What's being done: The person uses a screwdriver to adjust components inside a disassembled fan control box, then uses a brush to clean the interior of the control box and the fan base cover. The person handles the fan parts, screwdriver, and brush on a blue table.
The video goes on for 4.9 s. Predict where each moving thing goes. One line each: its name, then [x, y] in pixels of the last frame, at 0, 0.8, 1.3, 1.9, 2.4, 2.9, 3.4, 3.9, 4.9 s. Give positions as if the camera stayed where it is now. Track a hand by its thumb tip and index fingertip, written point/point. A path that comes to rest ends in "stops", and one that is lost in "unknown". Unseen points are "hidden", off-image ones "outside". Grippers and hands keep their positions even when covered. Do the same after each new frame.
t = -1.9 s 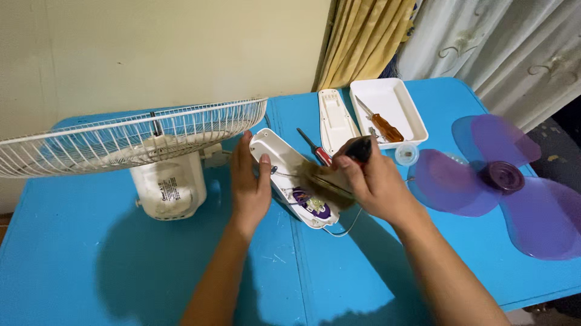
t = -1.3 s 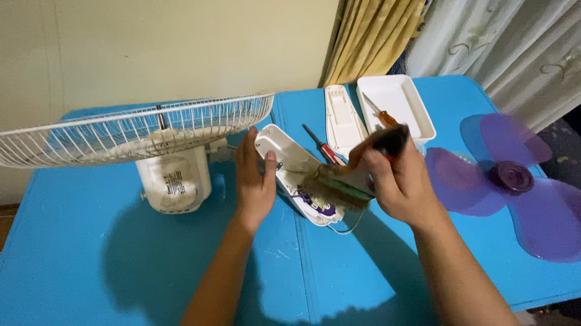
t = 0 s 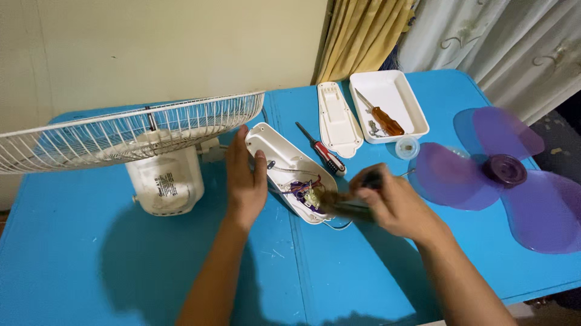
wooden-handled paintbrush: [352, 199] [390, 171] [354, 160] [358, 172] stops
thin white pull cord: [348, 225] [348, 225] [348, 225] [348, 225] [376, 186] [335, 243] [331, 244] [343, 235] [343, 235]
right hand: [360, 188]/[363, 179] [409, 158]/[408, 150] [363, 190]/[355, 171] [371, 221]/[348, 202] [321, 236]/[320, 222] [337, 251]/[340, 246] [317, 231]/[318, 226] [315, 196]/[305, 189] [317, 194]/[306, 186]

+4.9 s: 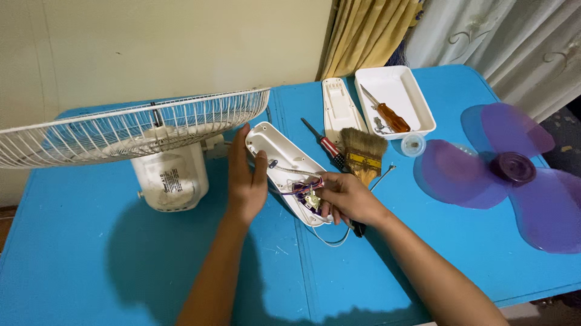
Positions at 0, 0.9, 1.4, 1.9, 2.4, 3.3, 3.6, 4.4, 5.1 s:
thin white pull cord: [347, 235] [347, 235] [347, 235] [347, 227] [349, 200] [355, 160] [357, 181] [398, 175] [413, 192]
right hand: [321, 192]/[310, 185] [331, 187]/[321, 182] [324, 187]/[316, 187] [326, 191]/[324, 188] [345, 185]/[345, 187] [366, 160]/[355, 162] [378, 153]/[359, 143] [410, 141]/[390, 152] [329, 199]/[324, 184]

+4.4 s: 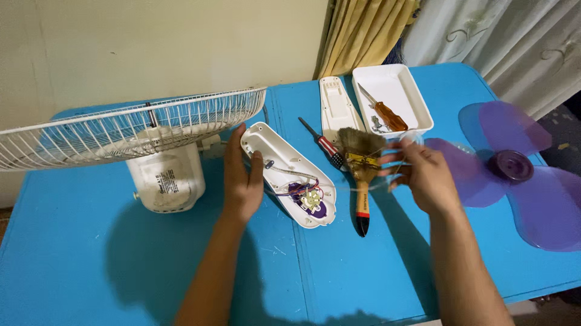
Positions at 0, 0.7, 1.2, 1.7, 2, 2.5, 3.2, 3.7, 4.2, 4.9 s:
wooden-handled paintbrush: [363, 171] [363, 171] [363, 171] [363, 171] [363, 171] [366, 173] [387, 152] [445, 133] [385, 154] [345, 172]
thin white pull cord: [396, 174] [410, 192] [405, 195] [404, 196] [404, 198] [392, 180] [376, 195] [389, 259] [389, 259] [399, 225]
right hand: [407, 140]/[388, 151] [326, 199]/[322, 183] [329, 198]/[320, 186] [342, 211]/[336, 201] [350, 220]/[339, 209] [360, 206]/[358, 195] [389, 169]/[381, 182] [421, 155]/[398, 160] [356, 202]/[378, 183] [337, 214]/[357, 194]

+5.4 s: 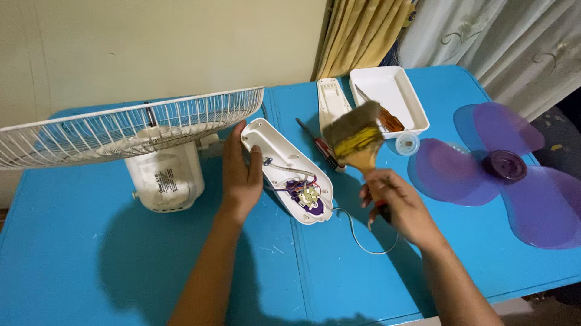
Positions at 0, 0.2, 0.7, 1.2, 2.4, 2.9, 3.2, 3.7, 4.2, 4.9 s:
wooden-handled paintbrush: [362, 156] [371, 154] [371, 179] [352, 194] [351, 193] [353, 197] [339, 193] [324, 193] [327, 199] [335, 193]
right hand: [377, 187]/[368, 177] [398, 197]/[378, 168] [402, 156]/[393, 159] [363, 153]/[358, 163] [353, 153]/[364, 166] [356, 159]/[364, 169] [346, 153]/[349, 166] [330, 151]/[330, 160] [331, 157]/[336, 171] [346, 155]/[343, 165]

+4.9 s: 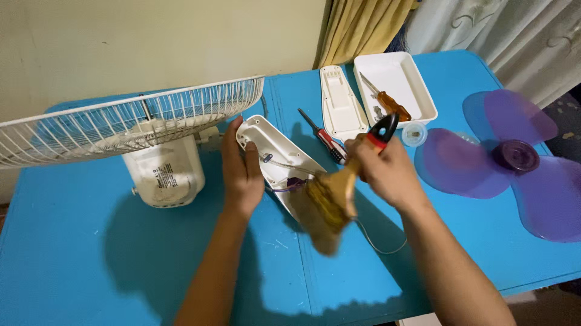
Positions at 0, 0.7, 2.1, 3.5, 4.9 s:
wooden-handled paintbrush: [340, 188] [303, 163] [282, 153] [288, 148] [345, 165]
right hand: [352, 149]/[349, 160] [306, 128]/[312, 139] [286, 160]/[297, 154] [297, 150]/[300, 148] [349, 170]/[362, 168]

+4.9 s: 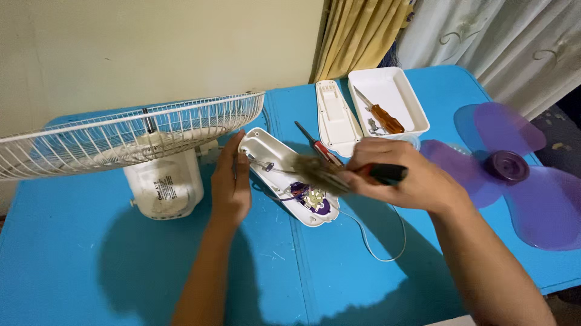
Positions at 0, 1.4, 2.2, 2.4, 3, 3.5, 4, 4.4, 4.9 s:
wooden-handled paintbrush: [340, 177] [348, 204] [374, 203] [363, 185] [369, 196] [366, 200] [362, 209] [353, 211] [353, 225]
left hand: [242, 154]/[242, 132] [243, 153]/[241, 131] [248, 145]/[245, 127] [248, 145]/[246, 127] [253, 143]/[249, 125] stops
right hand: [345, 182]/[357, 179] [348, 193]/[354, 190] [368, 180]/[378, 185] [368, 166]/[371, 167] [377, 157]/[385, 170] [384, 164]/[386, 175] [371, 170]/[370, 180] [366, 172]/[365, 179] [369, 211]/[373, 217]

